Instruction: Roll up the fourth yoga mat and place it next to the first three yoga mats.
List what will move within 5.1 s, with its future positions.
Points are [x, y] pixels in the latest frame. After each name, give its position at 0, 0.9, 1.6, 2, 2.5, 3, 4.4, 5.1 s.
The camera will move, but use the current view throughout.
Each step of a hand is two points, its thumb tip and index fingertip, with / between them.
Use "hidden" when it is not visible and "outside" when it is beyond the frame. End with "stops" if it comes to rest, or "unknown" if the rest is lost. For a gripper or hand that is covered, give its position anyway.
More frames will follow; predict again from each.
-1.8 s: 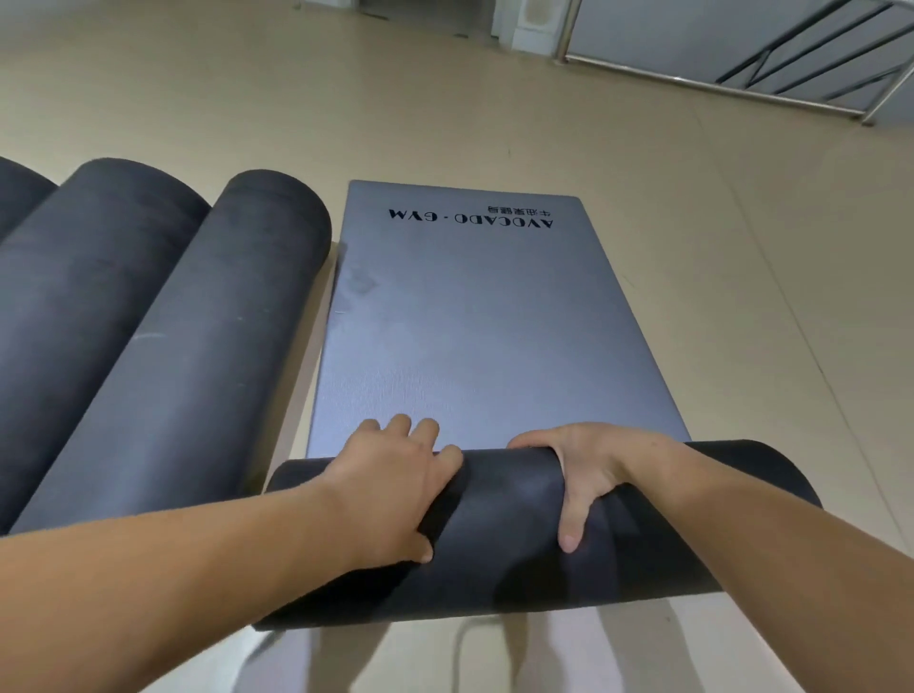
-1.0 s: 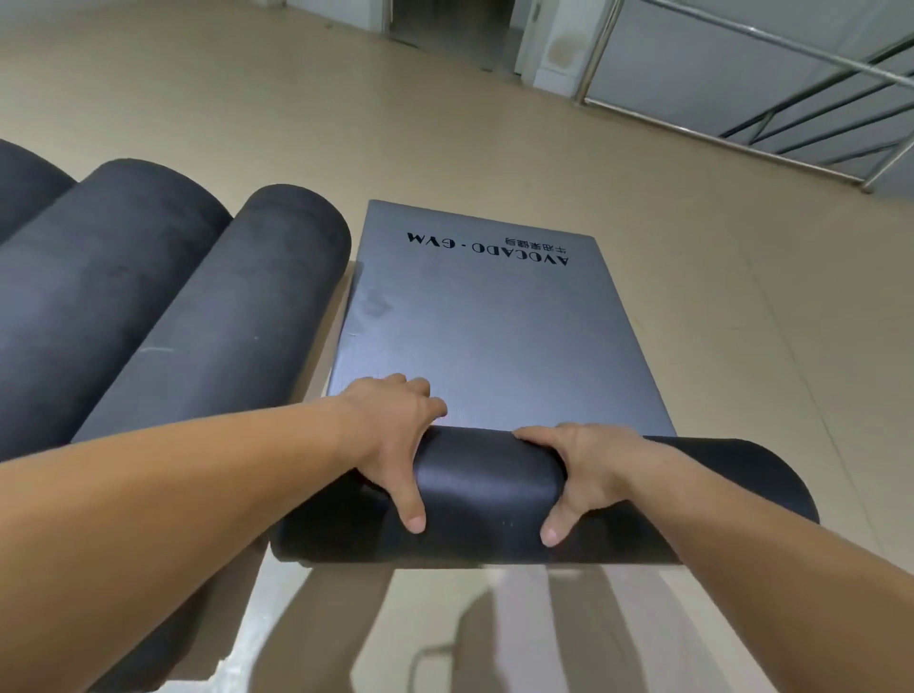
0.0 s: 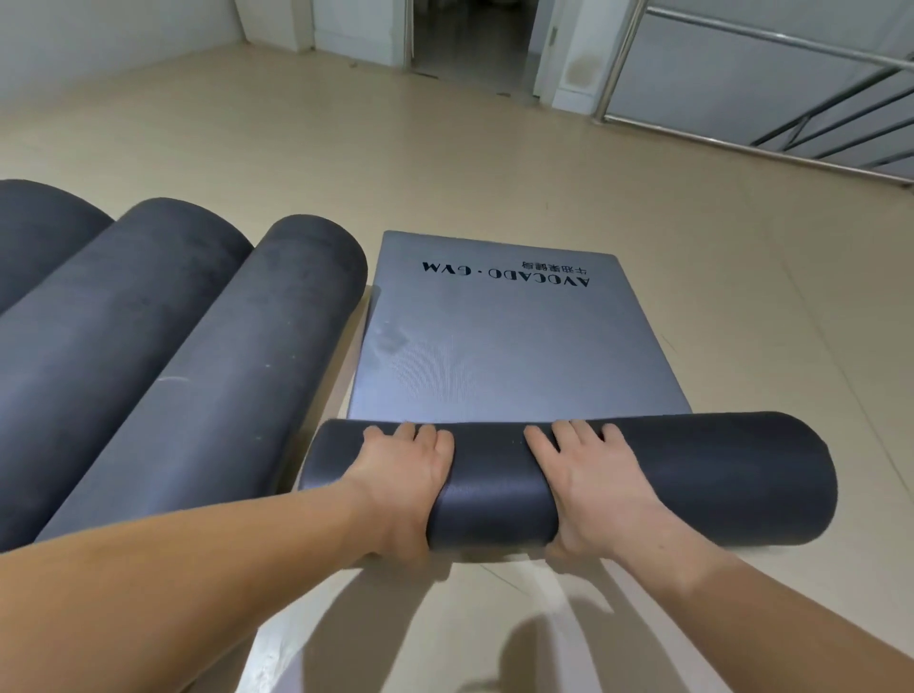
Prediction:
black and blue-gray yoga mat: [557, 479] [616, 627] [604, 556] [573, 567] [540, 497] [564, 516] [403, 434] [382, 440]
left hand: [420, 550]/[435, 454] [496, 628]/[478, 558] [487, 654]/[493, 542] [479, 618]/[462, 520] [442, 618]/[419, 507] [479, 663]/[469, 604] [375, 619]/[332, 538] [356, 583]/[288, 523]
right hand: [541, 544]/[530, 430] [598, 654]/[555, 520] [584, 662]/[586, 485] [591, 609]/[564, 489] [515, 437]/[528, 436] [529, 489]/[551, 441] [343, 497]/[435, 387] [333, 509]/[407, 412]

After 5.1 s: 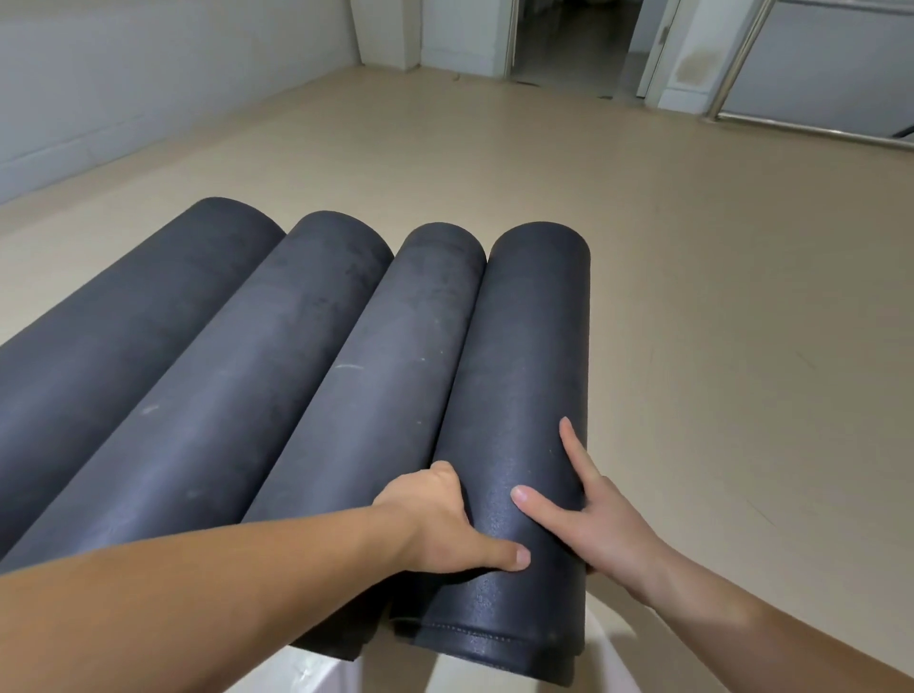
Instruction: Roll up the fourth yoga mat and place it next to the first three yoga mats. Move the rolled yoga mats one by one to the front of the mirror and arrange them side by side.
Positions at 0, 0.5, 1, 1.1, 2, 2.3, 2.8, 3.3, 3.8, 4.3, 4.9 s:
black and blue-gray yoga mat: [517, 436] [518, 440] [526, 440] [525, 436] [515, 437] [511, 434] [512, 435] [477, 464] stops
left hand: [533, 560]/[453, 501] [534, 558]/[467, 526] [549, 482]/[480, 459] [544, 486]/[474, 444] [548, 527]/[457, 445] [541, 530]/[463, 468] [528, 487]/[466, 426] [536, 314]/[500, 277] unknown
right hand: [511, 491]/[566, 410] [516, 502]/[588, 420] [565, 472]/[589, 429] [564, 471]/[585, 425] [527, 466]/[564, 414] [519, 466]/[560, 413] [579, 456]/[586, 454] [710, 313]/[700, 339] unknown

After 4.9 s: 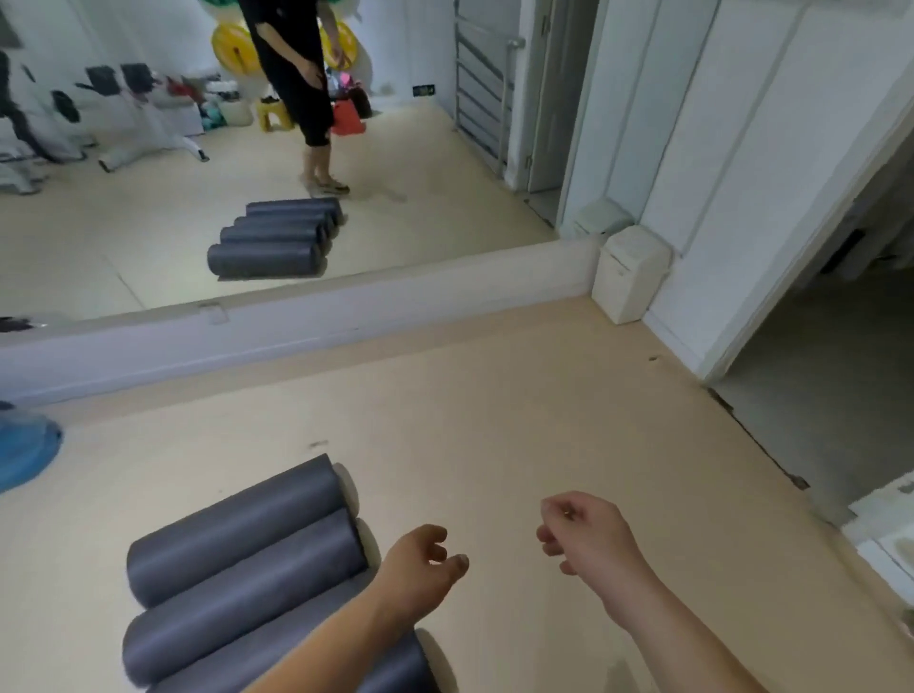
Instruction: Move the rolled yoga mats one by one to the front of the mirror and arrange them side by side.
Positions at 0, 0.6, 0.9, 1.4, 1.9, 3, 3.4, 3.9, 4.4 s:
dark gray rolled yoga mat: [236, 529] [236, 529] [236, 529] [236, 529] [236, 529] [330, 459] [354, 427] [391, 403] [427, 386]
left hand: [463, 554]/[443, 531] [456, 350]/[435, 360] [441, 327]/[422, 342] [364, 398]/[346, 410] [316, 469]/[297, 480] [341, 442]/[319, 476] [363, 422]/[351, 431] [392, 397]/[378, 399] [419, 391]/[409, 386]
right hand: [549, 508]/[538, 519] [494, 306]/[492, 314] [458, 296]/[462, 302] [380, 355]/[382, 358] [369, 442]/[369, 444] [373, 422]/[371, 426] [390, 406]/[385, 401] [405, 407]/[410, 410] [430, 397]/[436, 384]

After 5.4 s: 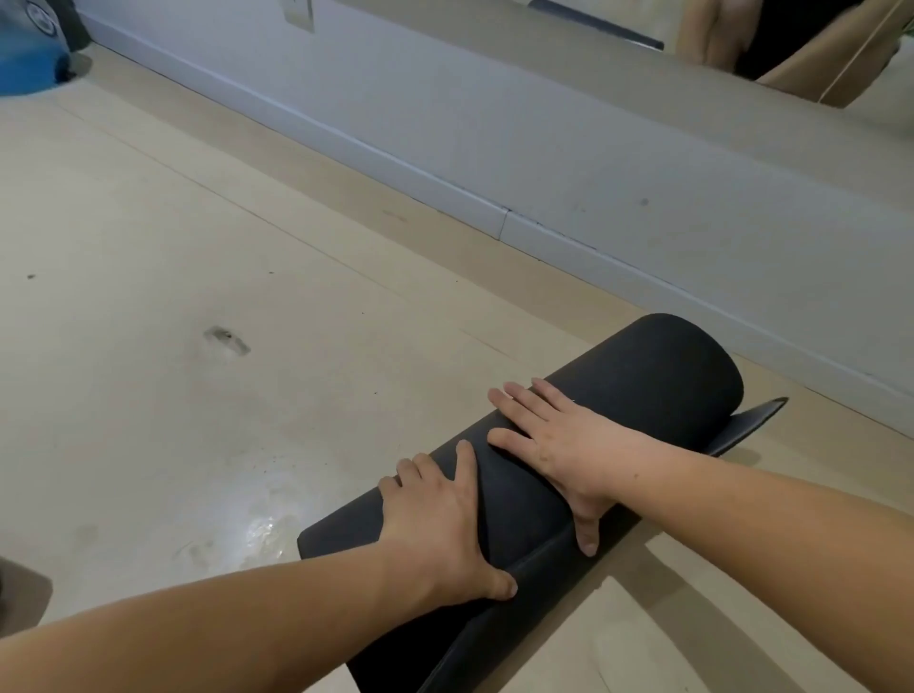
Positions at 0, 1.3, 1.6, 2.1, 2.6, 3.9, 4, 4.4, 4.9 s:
dark gray rolled yoga mat: [528, 486] [604, 534] [757, 523] outside outside outside outside outside outside
left hand: [514, 585]/[463, 439] [428, 525]/[475, 410] [556, 490]/[605, 390] [799, 472]/[821, 395] [893, 478]/[880, 392] outside outside outside [829, 434]/[790, 379]
right hand: [576, 543]/[480, 424] [634, 650]/[625, 471] [718, 576]/[740, 450] outside outside outside outside outside [832, 409]/[826, 392]

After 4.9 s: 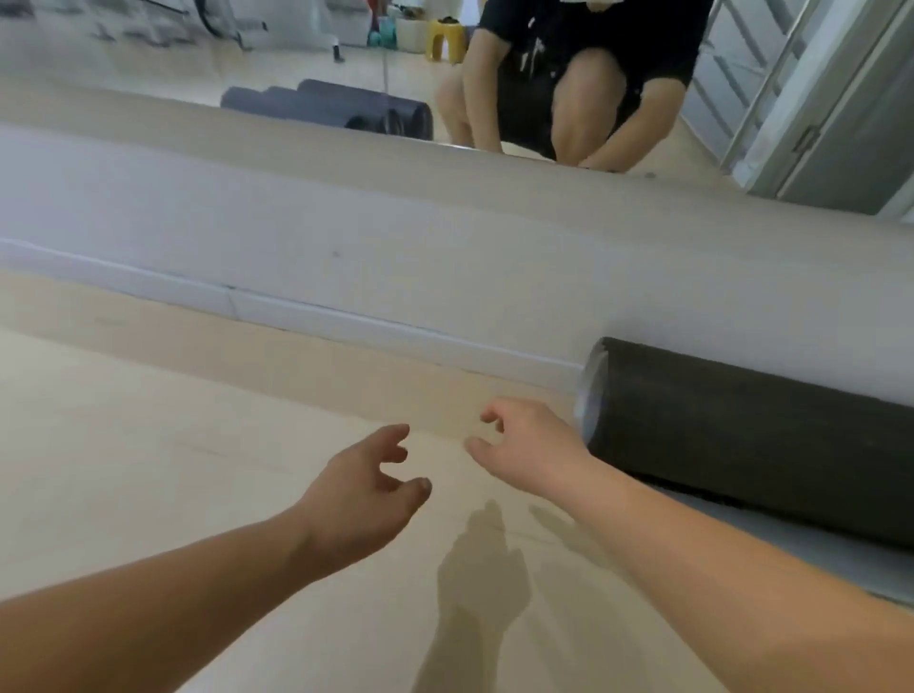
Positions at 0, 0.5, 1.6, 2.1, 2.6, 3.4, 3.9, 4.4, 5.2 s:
dark gray rolled yoga mat: hidden hidden hidden hidden hidden outside outside outside [122, 516]
left hand: [427, 479]/[408, 419] outside unknown
right hand: [465, 438]/[480, 415] outside unknown

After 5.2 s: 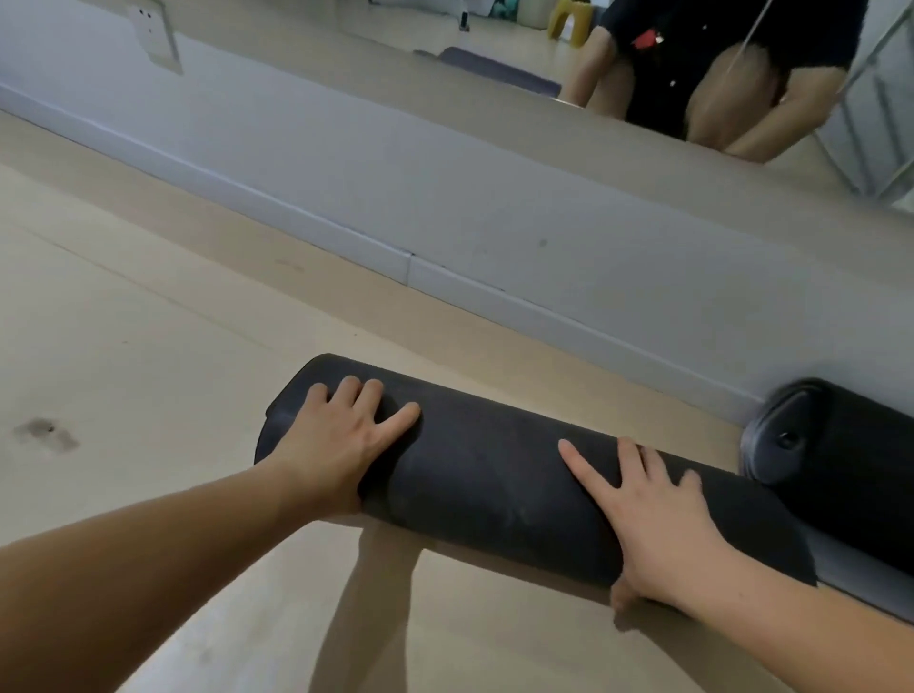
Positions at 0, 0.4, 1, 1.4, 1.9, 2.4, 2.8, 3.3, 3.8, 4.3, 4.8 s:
dark gray rolled yoga mat: [521, 486] [594, 459] [567, 415] [621, 354] [650, 345] [657, 354] [591, 360] hidden hidden hidden hidden
left hand: [381, 488]/[418, 391] [433, 462]/[478, 377] [488, 445]/[496, 377] [569, 400]/[569, 343] [591, 387]/[578, 327] [556, 412]/[533, 349] [296, 460]/[267, 393] outside unknown
right hand: [592, 589]/[566, 428] [651, 538]/[641, 423] [625, 504]/[606, 389] [637, 431]/[643, 338] [649, 401]/[665, 332] [622, 402]/[624, 343] [356, 418]/[366, 385] outside unknown

